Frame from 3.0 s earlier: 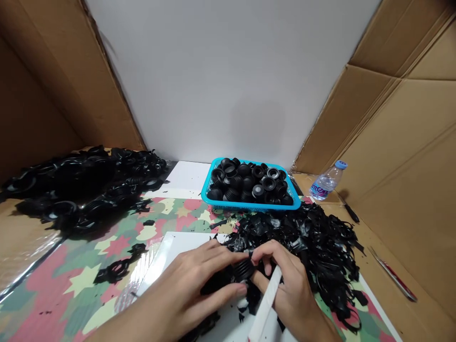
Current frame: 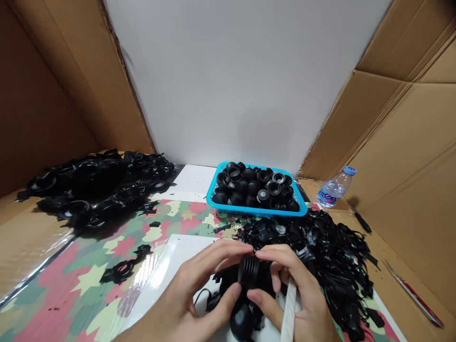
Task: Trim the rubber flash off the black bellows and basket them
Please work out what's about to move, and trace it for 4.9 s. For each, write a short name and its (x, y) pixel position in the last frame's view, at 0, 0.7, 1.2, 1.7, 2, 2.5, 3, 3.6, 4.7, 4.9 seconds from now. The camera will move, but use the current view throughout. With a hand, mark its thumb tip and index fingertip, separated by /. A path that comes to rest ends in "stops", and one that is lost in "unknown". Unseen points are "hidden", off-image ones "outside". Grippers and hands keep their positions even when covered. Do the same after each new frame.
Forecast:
white-handled trimming knife: (289, 310) (290, 309) (293, 244) (259, 164) (253, 165) (268, 300) outside outside outside outside
black ribbed rubber bellows: (249, 271) (250, 269) (289, 216) (259, 158) hidden hidden hidden hidden hidden hidden
cluster of black bellows joined by flash: (241, 306) (241, 306) (236, 280) (233, 262) (229, 285) (232, 282) (230, 288) (189, 290) (180, 298) (181, 298)
left hand: (233, 284)/(248, 249) (241, 278)/(250, 249) unknown
right hand: (252, 284)/(256, 259) (253, 282)/(258, 260) (285, 216)/(292, 211) (257, 159)/(261, 154) (250, 164)/(253, 158) (260, 252)/(262, 268) outside/(252, 322) (250, 341)/(243, 315) (221, 286)/(211, 293) (225, 287)/(217, 291)

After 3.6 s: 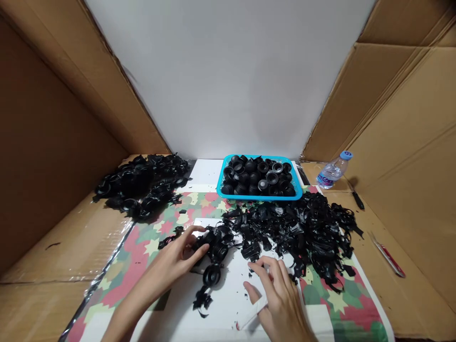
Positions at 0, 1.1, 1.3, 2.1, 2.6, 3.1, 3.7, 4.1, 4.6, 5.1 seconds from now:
white-handled trimming knife: (253, 312) (226, 282) (230, 281) (254, 273) (250, 272) (247, 269) (257, 272) (255, 268) (244, 264) (246, 263)
black ribbed rubber bellows: hidden (221, 242) (224, 242) (222, 233) (225, 236) (228, 236) (231, 239) (228, 234) (228, 237) (232, 241)
cluster of black bellows joined by flash: (212, 254) (207, 258) (208, 258) (213, 251) (216, 252) (218, 254) (218, 262) (216, 260) (218, 261) (222, 261)
left hand: (208, 243)/(204, 235) (220, 233)/(217, 239) (224, 240)/(215, 244) (224, 239)/(227, 229) (225, 240)/(227, 229) (225, 241)/(229, 233) (234, 242)/(233, 235) (229, 236)/(234, 229) (231, 240)/(237, 232) (235, 247)/(239, 233)
right hand: (252, 279)/(248, 267) (232, 251)/(226, 255) (235, 251)/(230, 254) (240, 247)/(237, 244) (237, 244)/(232, 238) (240, 233)/(235, 227) (244, 236)/(240, 235) (251, 238)/(242, 229) (239, 240)/(230, 233) (244, 236)/(238, 239)

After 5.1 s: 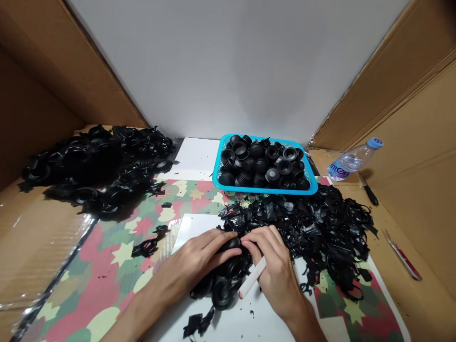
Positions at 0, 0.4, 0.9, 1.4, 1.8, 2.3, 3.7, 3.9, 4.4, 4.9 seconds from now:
white-handled trimming knife: (252, 277) (261, 280) (259, 283) (253, 286) (287, 274) (265, 281) (295, 271) (295, 269) (316, 281) (345, 298)
black ribbed rubber bellows: (232, 246) (224, 238) (229, 243) (235, 245) (225, 245) (231, 247) (279, 236) (277, 235) (286, 256) (272, 252)
cluster of black bellows joined by flash: (221, 279) (228, 268) (232, 273) (235, 275) (233, 272) (235, 275) (246, 268) stops
left hand: (235, 253)/(240, 235) (220, 236)/(230, 231) (227, 241)/(236, 236) (236, 240)/(240, 243) (230, 236)/(233, 245) (236, 252)/(240, 240) (209, 221)/(205, 205) (200, 209)/(197, 192) (283, 267)/(303, 242) (276, 264)/(283, 237)
right hand: (248, 240)/(240, 244) (257, 244)/(250, 244) (243, 244)/(238, 247) (255, 245)/(247, 249) (279, 240)/(272, 242) (264, 252)/(254, 238) (288, 236)/(282, 226) (284, 237)/(277, 225) (314, 259)/(292, 243) (322, 272)/(301, 249)

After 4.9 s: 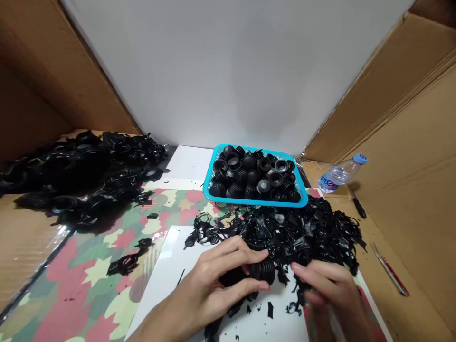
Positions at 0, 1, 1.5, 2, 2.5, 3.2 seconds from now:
white-handled trimming knife: (335, 325) hidden hidden (310, 337) (313, 337) (308, 315)
black ribbed rubber bellows: (262, 271) (267, 280) (270, 282) (271, 284) (267, 283) (277, 286)
left hand: (266, 285)/(274, 255) (271, 286)/(273, 271) (267, 284)/(278, 268) (264, 283)/(276, 272) (260, 282)/(275, 267) (268, 289)/(283, 280)
right hand: (312, 295)/(292, 268) (338, 240)/(337, 246) (325, 284)/(304, 273) (293, 308)/(296, 314) (290, 305)/(283, 308) (295, 273)/(287, 272)

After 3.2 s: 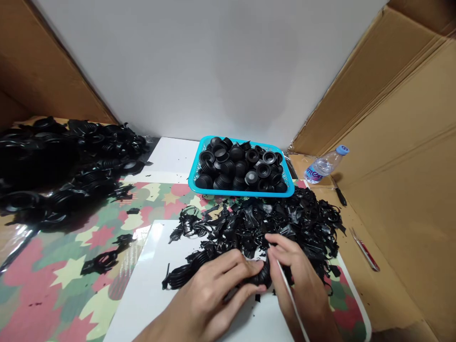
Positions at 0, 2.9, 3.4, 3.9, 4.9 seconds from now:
white-handled trimming knife: (291, 296) hidden hidden outside outside
cluster of black bellows joined by flash: (199, 266) (204, 300) (199, 304) (193, 293) (193, 293)
left hand: (253, 277)/(268, 267) (215, 312)/(206, 295) outside/(205, 325) outside/(196, 321) outside

